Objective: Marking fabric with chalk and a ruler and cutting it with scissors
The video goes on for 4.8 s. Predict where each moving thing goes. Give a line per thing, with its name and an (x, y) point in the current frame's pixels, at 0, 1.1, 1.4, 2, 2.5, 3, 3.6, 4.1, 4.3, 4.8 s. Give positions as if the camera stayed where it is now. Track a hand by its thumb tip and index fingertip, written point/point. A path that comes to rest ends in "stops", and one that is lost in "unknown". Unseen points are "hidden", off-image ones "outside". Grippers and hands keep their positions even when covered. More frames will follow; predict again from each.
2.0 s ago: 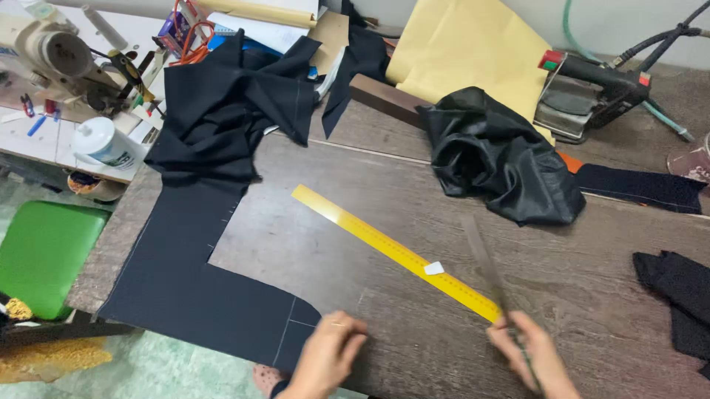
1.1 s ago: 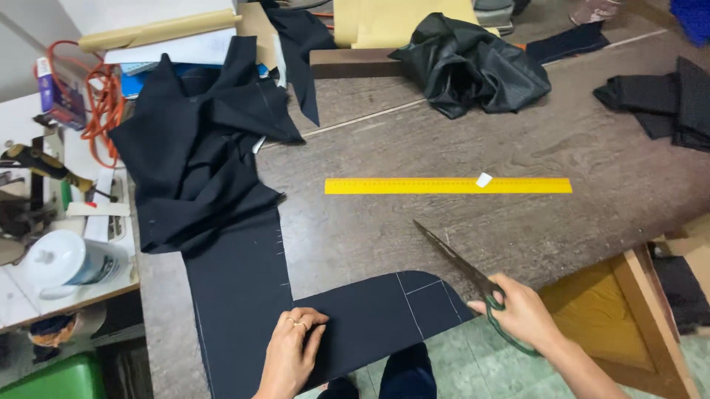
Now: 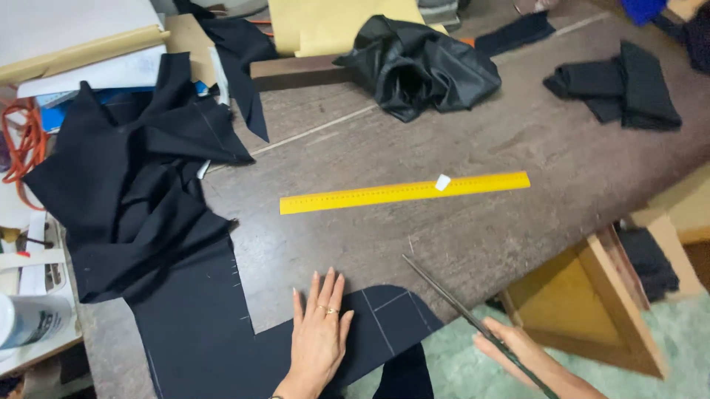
large green-handled scissors: (475, 323) outside outside outside outside outside outside outside outside outside
left hand: (351, 312)/(341, 276) (366, 332)/(363, 296) stops
right hand: (484, 338)/(485, 319) outside outside outside outside outside outside outside outside outside

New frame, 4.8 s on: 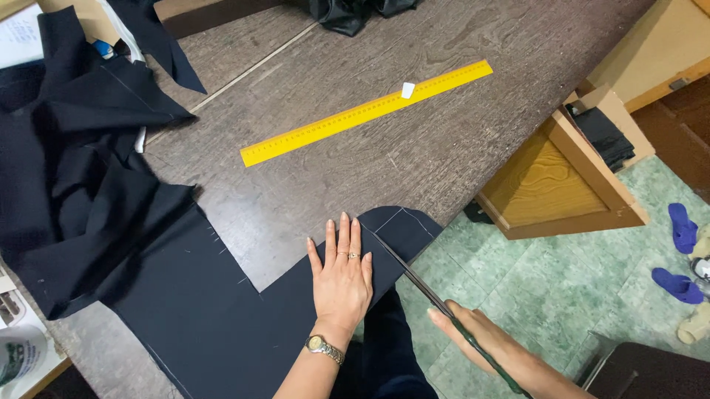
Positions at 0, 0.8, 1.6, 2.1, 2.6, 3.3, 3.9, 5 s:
large green-handled scissors: (446, 311) (432, 297) (428, 292) (442, 282) (515, 303) (499, 282) (492, 271) (496, 275)
left hand: (369, 255)/(356, 221) (368, 255)/(347, 221) (367, 255)/(346, 222) (369, 254)/(346, 220) (401, 237)/(391, 214) (403, 229)/(388, 196) (411, 238)/(387, 196) (411, 238)/(387, 196)
right hand: (426, 313)/(457, 329) (413, 296)/(439, 314) (410, 294)/(440, 312) (433, 295)/(454, 309) (531, 311)/(512, 339) (510, 287)/(491, 288) (484, 280)/(499, 297) (490, 282)/(511, 299)

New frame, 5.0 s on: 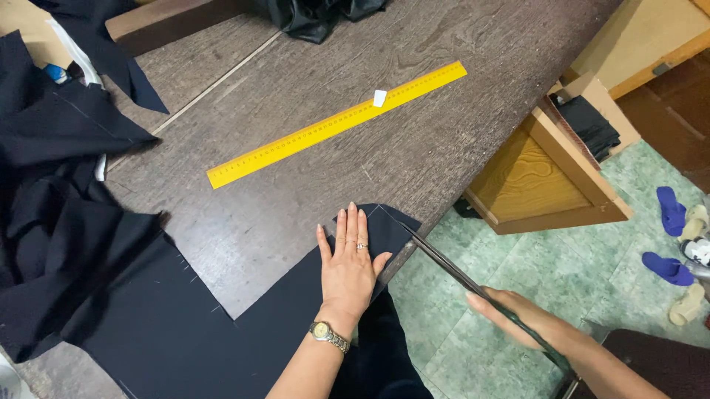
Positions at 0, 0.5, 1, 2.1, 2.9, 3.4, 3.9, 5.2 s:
large green-handled scissors: (475, 289) (451, 275) (454, 276) (480, 142) (452, 166) (459, 169) (459, 167) (452, 150)
square dark fabric piece: (385, 235) (382, 234) (384, 234) (378, 219) (388, 219) (392, 221) (392, 221) (390, 215)
left hand: (389, 253)/(361, 212) (389, 254)/(361, 212) (390, 253)/(363, 212) (389, 234)/(340, 207) (411, 223)/(366, 223) (413, 224)/(369, 225) (413, 223)/(369, 224) (413, 216)/(368, 217)
right hand: (468, 298)/(491, 314) (438, 279)/(456, 295) (438, 280)/(465, 299) (499, 153)/(484, 157) (465, 172)/(474, 175) (465, 176)/(477, 174) (464, 176)/(480, 167) (453, 164)/(469, 147)

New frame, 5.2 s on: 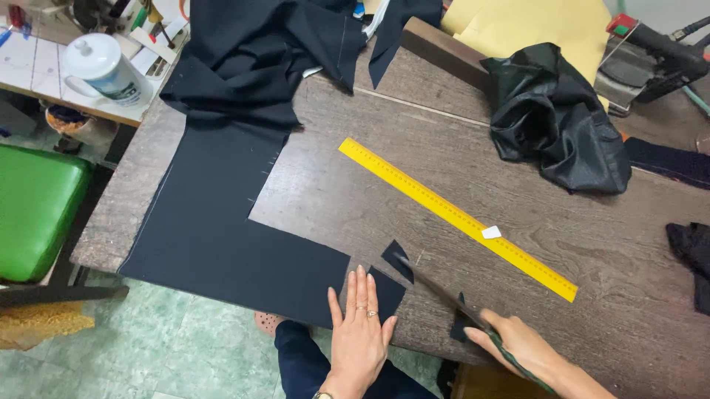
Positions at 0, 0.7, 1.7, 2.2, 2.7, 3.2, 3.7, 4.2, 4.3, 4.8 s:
large green-handled scissors: (475, 319) (612, 333) (605, 264) (600, 253) (600, 253) (600, 253) (600, 253) (600, 253) hidden hidden
yellow ruler: (457, 218) (457, 218) (457, 218) (457, 218) (457, 218) (465, 228) (359, 221) (239, 301) (262, 339) (276, 389)
white tailor's chalk: (491, 233) (491, 233) (491, 233) (491, 233) (485, 239) (504, 230) (425, 220) (370, 225) (369, 215) (348, 227)
square dark fabric piece: (385, 295) (388, 297) (388, 297) (386, 294) (408, 262) (408, 237) (411, 210) stops
narrow pointed dark fabric scrap: (459, 321) (470, 333) (473, 270) (459, 187) stops
left hand: (397, 317)/(371, 276) (460, 332)/(463, 328) (470, 269)/(481, 271) (388, 317)/(383, 299) (411, 264)/(408, 238) (401, 247)/(398, 238) (363, 237)/(366, 230) (241, 326)/(247, 334) (260, 350)/(263, 345) (274, 389)/(275, 397)
right hand: (467, 331)/(493, 339) (574, 344)/(591, 349) (588, 294)/(598, 265) (516, 260)/(516, 242) (483, 245)/(487, 237) (502, 229)/(509, 232) (421, 223)/(425, 222) (367, 228)/(367, 229) (367, 218)/(365, 219) (347, 230)/(345, 230)

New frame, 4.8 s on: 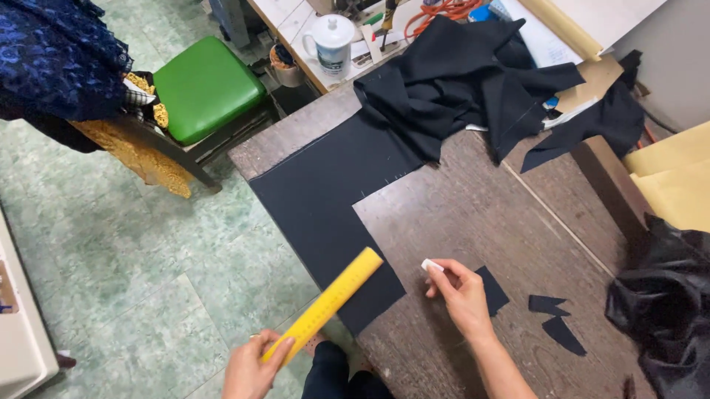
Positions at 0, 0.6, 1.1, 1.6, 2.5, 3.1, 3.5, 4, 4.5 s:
yellow ruler: (291, 341) (280, 314) (284, 310) (270, 319) (254, 326) (257, 322) (266, 315) (252, 285) (187, 249)
white tailor's chalk: (430, 266) (415, 242) (401, 232) (376, 243) (384, 231) (378, 240) (373, 239) (389, 236) (351, 187)
left hand: (290, 340)/(285, 347) (277, 313)/(267, 328) (284, 308)/(273, 320) (289, 304)/(284, 309) (305, 290)/(306, 286) (306, 289)/(307, 288) (305, 288)/(305, 288) (281, 263)/(280, 260) (245, 205)/(248, 202)
right hand: (429, 267)/(425, 266) (418, 243)/(411, 244) (403, 231)/(398, 235) (378, 241)/(371, 248) (389, 230)/(382, 228) (383, 237)/(378, 236) (372, 236)/(369, 234) (393, 232)/(391, 236) (355, 185)/(355, 181)

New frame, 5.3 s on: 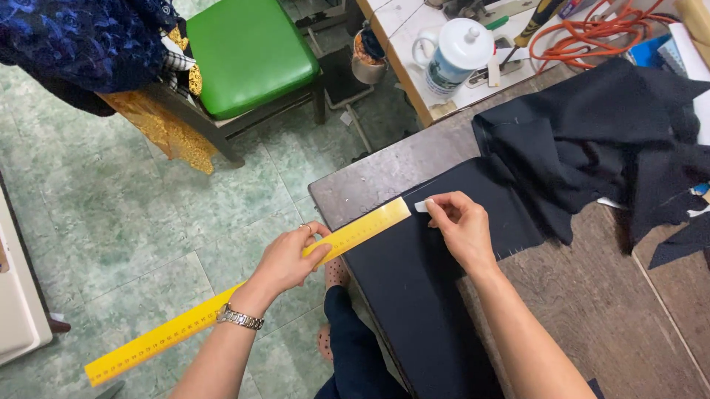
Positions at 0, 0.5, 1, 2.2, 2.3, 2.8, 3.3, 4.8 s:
yellow ruler: (250, 292) (250, 291) (234, 298) (447, 324) (463, 342) (467, 342) (472, 347) (468, 339)
white tailor's chalk: (422, 206) (416, 205) (410, 203) outside outside outside outside (516, 347)
left hand: (325, 250)/(328, 242) (322, 249)/(326, 243) (323, 253)/(323, 246) (420, 276)/(392, 236) (433, 280)/(416, 240) (427, 272)/(408, 229) (430, 271)/(409, 228) (441, 294)/(409, 226)
right hand: (429, 204)/(428, 202) (422, 203)/(422, 202) (414, 200)/(415, 196) outside outside outside outside (525, 349)/(519, 354)

